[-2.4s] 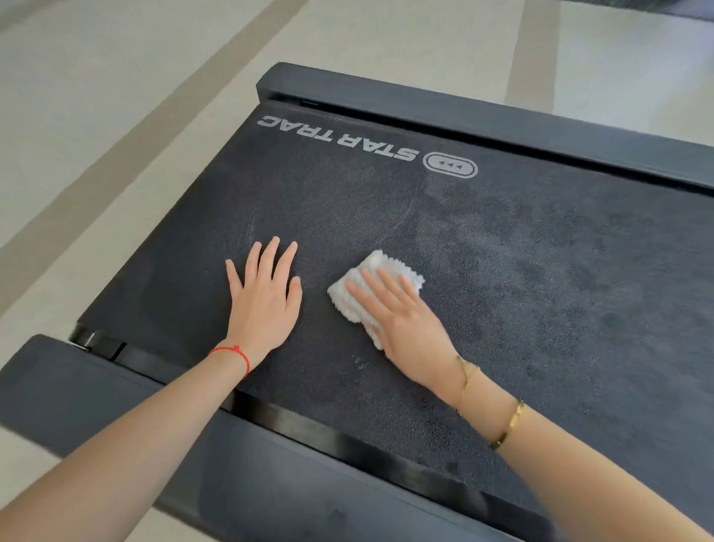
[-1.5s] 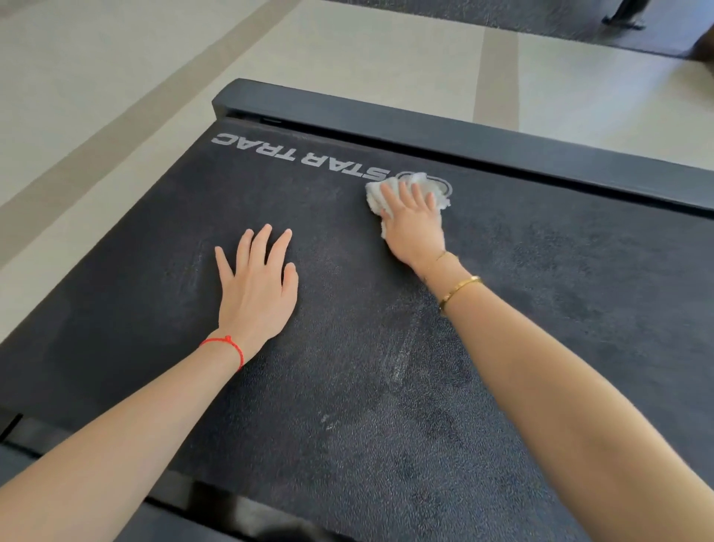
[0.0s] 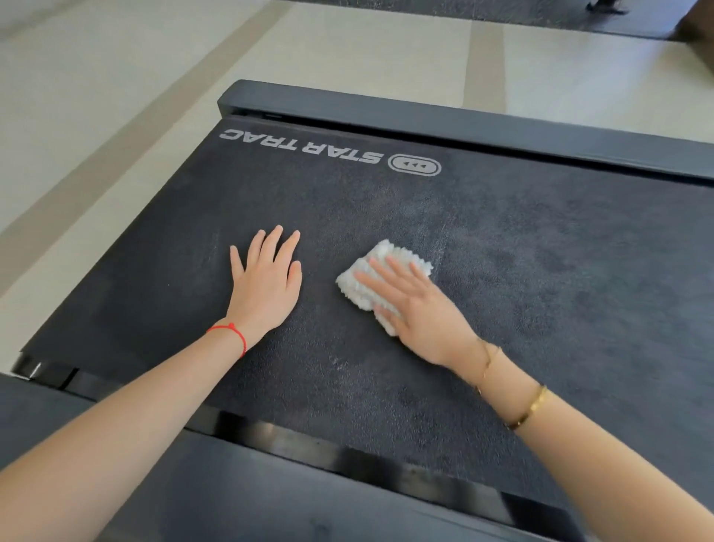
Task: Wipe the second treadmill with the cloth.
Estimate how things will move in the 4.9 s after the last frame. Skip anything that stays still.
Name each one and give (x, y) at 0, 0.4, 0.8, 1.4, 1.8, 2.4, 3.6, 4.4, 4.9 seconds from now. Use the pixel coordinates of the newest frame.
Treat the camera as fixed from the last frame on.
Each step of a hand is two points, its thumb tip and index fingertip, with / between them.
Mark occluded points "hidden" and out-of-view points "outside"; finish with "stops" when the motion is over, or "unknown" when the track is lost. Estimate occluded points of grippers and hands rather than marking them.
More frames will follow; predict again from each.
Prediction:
white cloth: (380, 279) (337, 355) (393, 273) (424, 262) (417, 297) (449, 289) (474, 194) (485, 194) (476, 271)
left hand: (293, 261)/(291, 230) (283, 291)/(283, 258) (282, 291)/(283, 258) (282, 291)/(282, 258) (299, 287)/(294, 255) (357, 264)/(358, 228) (388, 246)/(384, 215) (384, 246)/(383, 218) (372, 294)/(372, 260)
right hand: (382, 300)/(364, 266) (342, 392)/(311, 351) (385, 292)/(375, 254) (409, 280)/(404, 243) (417, 322)/(404, 284) (445, 315)/(432, 277) (467, 212)/(455, 185) (476, 209)/(466, 184) (476, 293)/(456, 263)

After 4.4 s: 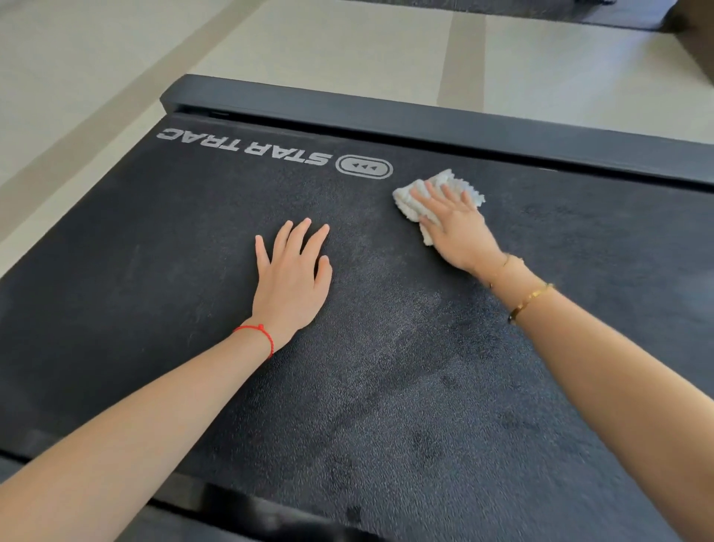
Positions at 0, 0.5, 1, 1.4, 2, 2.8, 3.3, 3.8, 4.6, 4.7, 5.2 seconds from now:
white cloth: (436, 198) (414, 286) (345, 401) (353, 391) (396, 334) (411, 415) (426, 398) (550, 327) (490, 264) (516, 240) (453, 187)
left hand: (321, 256)/(321, 225) (299, 312)/(303, 273) (292, 322)/(299, 281) (293, 324)/(298, 283) (293, 321)/(298, 283) (293, 322)/(298, 281) (357, 307)/(358, 266) (402, 289)/(402, 251) (418, 284)/(416, 248) stops
right hand: (426, 214)/(416, 186) (413, 311)/(393, 277) (360, 434)/(323, 394) (360, 432)/(328, 380) (392, 368)/(371, 323) (418, 462)/(380, 409) (422, 439)/(403, 384) (529, 344)/(529, 299) (484, 289)/(469, 256) (510, 261)/(499, 229) (447, 205)/(434, 182)

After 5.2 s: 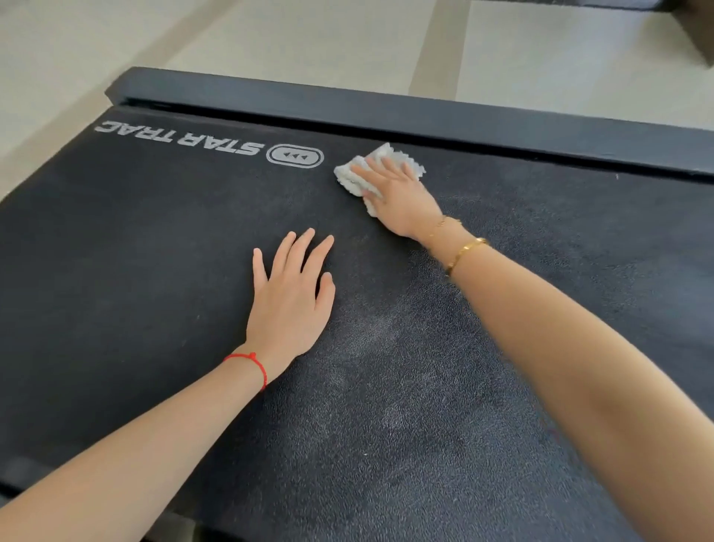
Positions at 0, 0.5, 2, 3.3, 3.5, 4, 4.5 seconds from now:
white cloth: (377, 172) (418, 281) (492, 370) (619, 325) (546, 342) (511, 220) (527, 179)
left hand: (324, 273)/(325, 235) (325, 270)/(326, 236) (340, 311)/(335, 269) (441, 283)/(440, 243) stops
right hand: (371, 192)/(359, 168) (422, 305)/(398, 270) (480, 399)/(469, 346) (593, 338)/(599, 291) (532, 372)/(519, 321) (502, 242)/(489, 212) (511, 195)/(505, 167)

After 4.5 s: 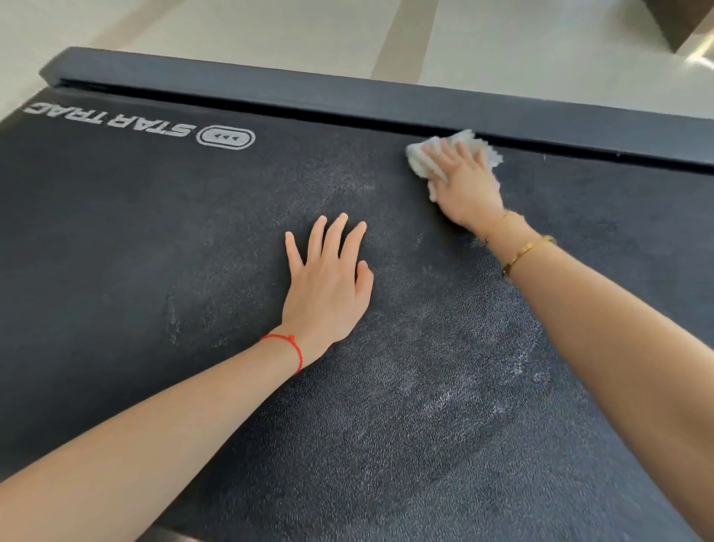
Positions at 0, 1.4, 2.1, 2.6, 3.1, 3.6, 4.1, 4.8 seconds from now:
white cloth: (452, 158) (367, 490) (446, 430) (446, 514) (479, 490) (647, 353) (639, 254) (588, 171)
left hand: (359, 260)/(357, 222) (343, 320)/(348, 278) (345, 322)/(348, 278) (383, 323)/(383, 276) (437, 316)/(437, 267) (467, 297)/(459, 252) (474, 300)/(463, 254) (479, 298)/(458, 254)
right hand: (436, 175)/(432, 146) outside/(338, 484) (455, 470)/(427, 403) outside/(411, 498) outside/(448, 467) (613, 369)/(619, 317) (616, 271)/(611, 231) (562, 187)/(562, 158)

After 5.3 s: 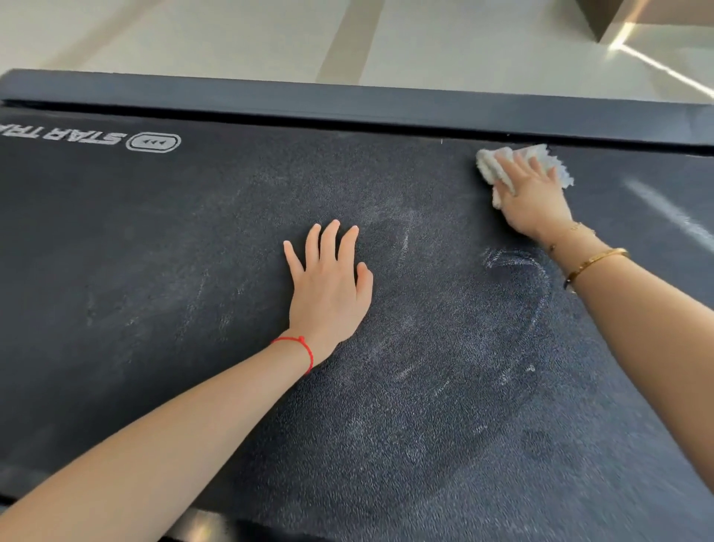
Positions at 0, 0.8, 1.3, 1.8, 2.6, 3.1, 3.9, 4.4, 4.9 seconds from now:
white cloth: (522, 170) (476, 336) (458, 426) (569, 376) (554, 415) (602, 267) (543, 200) (493, 157) (629, 188)
left hand: (358, 264)/(350, 231) (368, 291)/(355, 247) (369, 311)/(359, 266) (370, 312)/(359, 266) (472, 309)/(469, 260) (490, 298)/(473, 250) (497, 294)/(476, 247) (496, 292)/(474, 245) (489, 292)/(474, 247)
right hand: (502, 185)/(499, 156) (463, 364)/(446, 316) (453, 470)/(424, 407) (538, 396)/(540, 340) (539, 452)/(521, 387) (576, 290)/(575, 246) (532, 219)/(521, 185) (478, 178)/(469, 153) (609, 205)/(602, 174)

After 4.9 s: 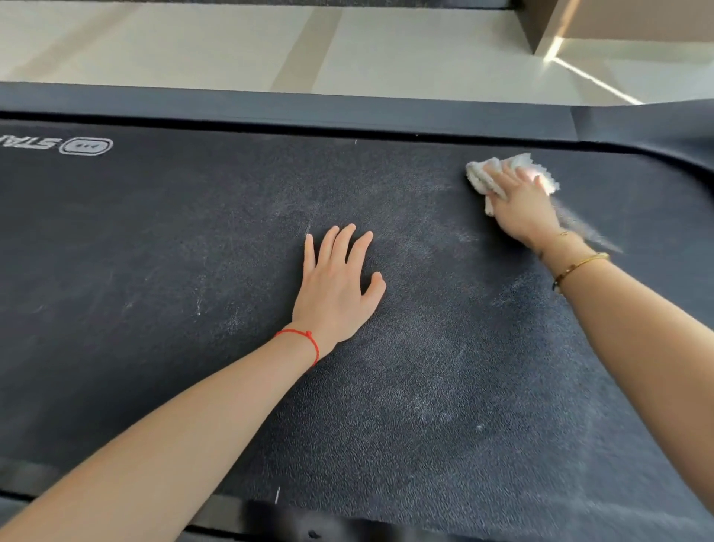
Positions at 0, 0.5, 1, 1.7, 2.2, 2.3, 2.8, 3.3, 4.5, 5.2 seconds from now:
white cloth: (510, 179) (547, 242) (530, 308) (495, 334) (477, 387) (568, 361) (511, 400) (610, 237) (632, 212) (702, 305)
left hand: (374, 271)/(365, 232) (375, 273)/(364, 235) (377, 273)/(366, 236) (375, 275)/(371, 242) (373, 279)/(372, 246) (372, 280)/(370, 247) (438, 279)/(431, 242) (466, 256)/(454, 220) (461, 257)/(451, 220) (463, 287)/(457, 248)
right hand: (494, 194)/(489, 167) (528, 259)/(521, 226) (517, 331)/(507, 286) (485, 357)/(472, 308) (481, 429)/(454, 368) (553, 389)/(534, 336) (518, 441)/(486, 376) (579, 252)/(581, 218) (610, 232)/(599, 196) (669, 324)/(669, 281)

